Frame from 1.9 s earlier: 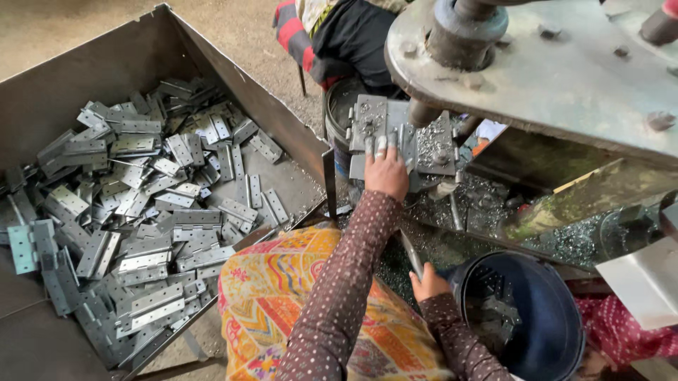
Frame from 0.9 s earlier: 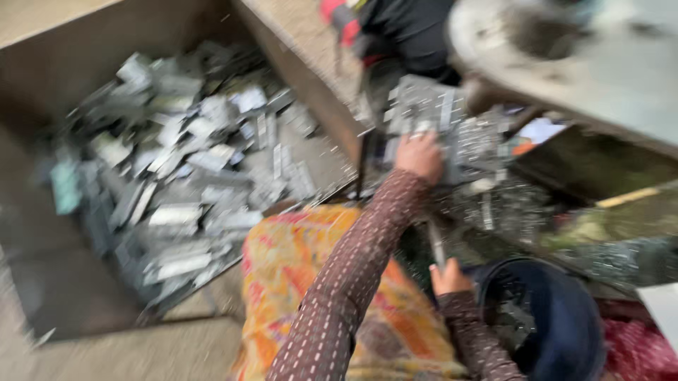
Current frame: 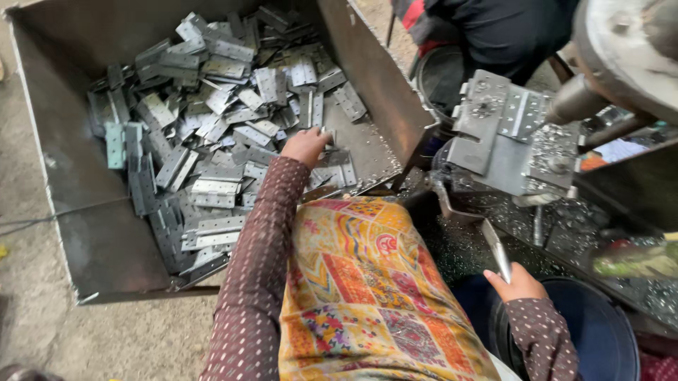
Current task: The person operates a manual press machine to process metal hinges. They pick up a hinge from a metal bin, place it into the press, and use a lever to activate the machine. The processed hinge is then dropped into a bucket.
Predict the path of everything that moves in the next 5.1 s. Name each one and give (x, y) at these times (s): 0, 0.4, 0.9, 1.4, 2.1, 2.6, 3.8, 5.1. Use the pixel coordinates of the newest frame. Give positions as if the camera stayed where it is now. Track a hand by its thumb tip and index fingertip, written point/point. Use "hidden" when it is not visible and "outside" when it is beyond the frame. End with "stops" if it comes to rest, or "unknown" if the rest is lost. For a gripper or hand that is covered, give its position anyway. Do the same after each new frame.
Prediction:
metal press lever: (492, 239) (484, 239) (487, 242) (478, 244) (473, 244) (473, 246) (486, 236) (469, 245)
steel hinge: (327, 143) (477, 131) (486, 156) (514, 144) (516, 130) (516, 125) (512, 151) (514, 135)
left hand: (317, 149)/(328, 139) (462, 149)/(472, 125) (489, 194)/(473, 174) (502, 174)/(494, 163) (500, 164)/(495, 160) (495, 159)/(492, 152) (497, 187)/(500, 176) (496, 166)/(493, 155)
right hand: (488, 273)/(506, 278) (476, 268)/(497, 271) (478, 270)/(502, 271) (471, 271)/(490, 269) (466, 268)/(483, 270) (469, 272)/(485, 273) (478, 265)/(499, 266) (462, 271)/(477, 270)

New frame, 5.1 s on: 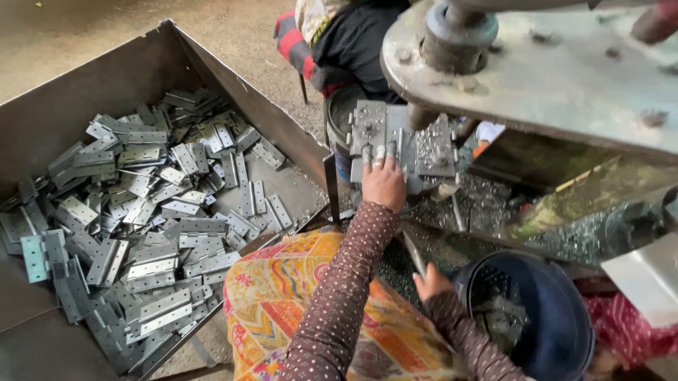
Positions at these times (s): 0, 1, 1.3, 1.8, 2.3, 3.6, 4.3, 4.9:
metal press lever: (412, 250) (428, 250) (421, 242) (420, 253) (433, 242) (420, 244) stops
steel hinge: (399, 146) (410, 130) (399, 130) (395, 127) (402, 121) (402, 121) (402, 121) hidden
steel hinge: hidden hidden hidden hidden (252, 222) (401, 156) (406, 146) (398, 144)
left hand: (398, 174)/(394, 166) (402, 167)/(404, 157) (400, 162)/(395, 160) (403, 164)/(395, 171) (267, 241)/(268, 221) (402, 173)/(396, 154) (406, 170)/(398, 162) (399, 170)/(394, 160)
right hand: (413, 276)/(427, 271) (426, 277)/(446, 269) (422, 271)/(443, 264) (419, 276)/(436, 275) (434, 271)/(452, 273) (420, 273)/(441, 272) (419, 275)/(437, 267) (423, 270)/(440, 266)

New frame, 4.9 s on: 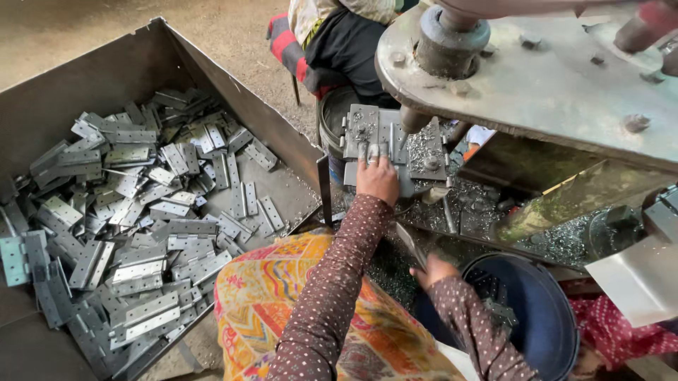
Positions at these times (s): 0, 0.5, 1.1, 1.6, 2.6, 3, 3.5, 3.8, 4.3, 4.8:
steel hinge: (391, 142) (396, 136) (395, 162) (379, 162) (394, 158) (394, 144) (394, 138) (386, 127) (391, 134) (395, 128)
left hand: (392, 168)/(388, 158) (390, 168)/(389, 164) (395, 196)/(393, 186) (401, 172)/(397, 171) (392, 176)/(391, 171) (392, 171)/(389, 165) (390, 170)/(389, 164) (392, 163)/(390, 157) (392, 162)/(389, 161) (354, 175)/(356, 166)
right hand: (415, 267)/(432, 263) (416, 270)/(433, 266) (416, 247)/(433, 241) (416, 251)/(430, 246) (414, 267)/(434, 253) (412, 270)/(427, 265) (413, 269)/(432, 264) (411, 272)/(428, 264) (417, 277)/(436, 269) (423, 270)/(443, 267)

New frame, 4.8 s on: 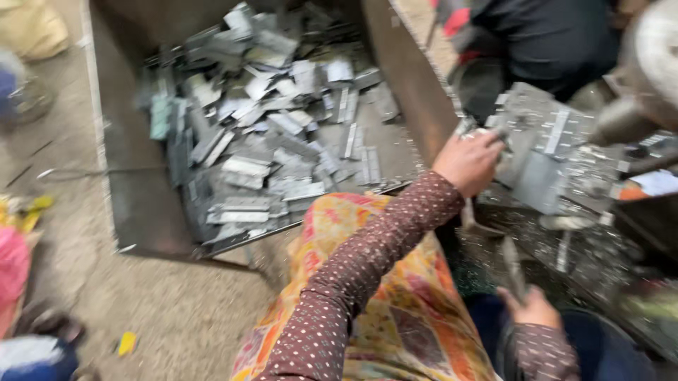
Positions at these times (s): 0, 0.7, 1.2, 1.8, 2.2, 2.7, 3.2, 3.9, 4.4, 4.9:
metal press lever: (512, 262) (538, 260) (535, 256) (525, 262) (530, 263) (539, 267) (527, 259) (509, 253) (489, 266) (495, 256)
steel hinge: hidden hidden hidden hidden hidden (331, 147) (353, 114) (536, 169) (537, 170) (549, 144)
left hand: (487, 163)/(492, 153) (307, 141)/(316, 138) (314, 147)/(317, 138) (316, 150)/(323, 137) (319, 140)/(328, 132) (322, 143)/(328, 135) (341, 108)/(338, 89) (525, 198)/(525, 177) (525, 187)/(527, 171) (527, 174)/(527, 169)
right hand: (500, 289)/(523, 295) (527, 293)/(544, 303) (526, 289)/(542, 299) (515, 291)/(533, 302) (518, 293)/(536, 305) (524, 295)/(542, 306) (513, 289)/(528, 298) (496, 276)/(522, 285) (483, 290)/(501, 296) (486, 283)/(508, 289)

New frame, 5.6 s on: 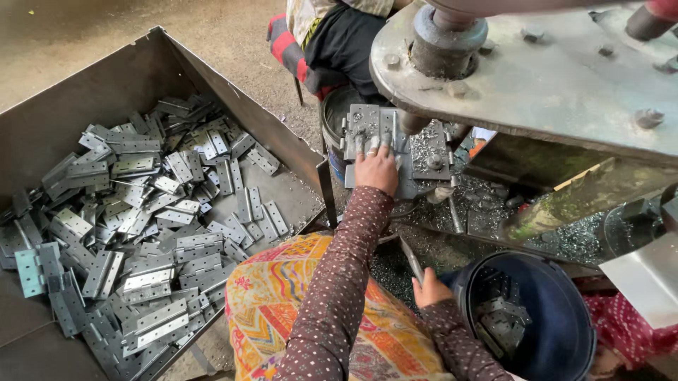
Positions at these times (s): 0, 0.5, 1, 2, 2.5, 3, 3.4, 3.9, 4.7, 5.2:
metal press lever: (410, 257) (417, 244) (415, 241) (410, 253) (412, 252) (412, 250) (412, 252) (412, 250) (435, 243) (439, 224)
steel hinge: (394, 130) (404, 200) (389, 167) (391, 159) (395, 150) (394, 146) (392, 138) (393, 135) (400, 124) (400, 124)
left hand: (391, 159)/(390, 156) (396, 221)/(396, 210) (393, 183)/(390, 163) (391, 181)/(387, 170) (395, 173)/(391, 167) (398, 177)/(388, 168) (392, 168)/(388, 160) (391, 171)/(386, 161) (391, 185)/(393, 173) (167, 290)/(170, 273)
right hand: (415, 273)/(431, 263) (416, 269)/(439, 263) (416, 266)/(436, 257) (411, 273)/(427, 264) (417, 273)/(433, 262) (416, 271)/(431, 262) (419, 272)/(435, 263) (416, 272)/(430, 264) (413, 250)/(425, 243) (437, 254)/(453, 253)

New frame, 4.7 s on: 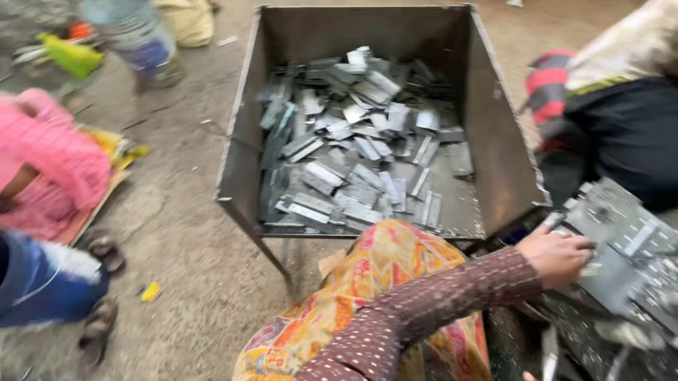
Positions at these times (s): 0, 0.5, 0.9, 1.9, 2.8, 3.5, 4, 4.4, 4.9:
metal press lever: (549, 347) (568, 335) (562, 337) (541, 330) (534, 329) (526, 329) (520, 333) (520, 334) (550, 334)
steel hinge: hidden (359, 173) (365, 179) (593, 239) (621, 233) (623, 216) (621, 225) (630, 216) (607, 286)
left hand: (578, 265)/(590, 256) (314, 190)/(324, 180) (368, 200)/(377, 198) (586, 272)/(569, 236) (600, 260)/(593, 247) (592, 249)/(581, 242) (585, 249)/(586, 238) (592, 241)/(587, 235) (577, 295)/(583, 285)
right hand: (518, 332)/(534, 338) (541, 358)/(558, 372) (544, 363)/outside (520, 353)/(546, 369) (514, 357)/(532, 368) (507, 351)/(531, 358) (504, 352)/(522, 361) (500, 350)/(520, 359) (540, 341)/(557, 353)

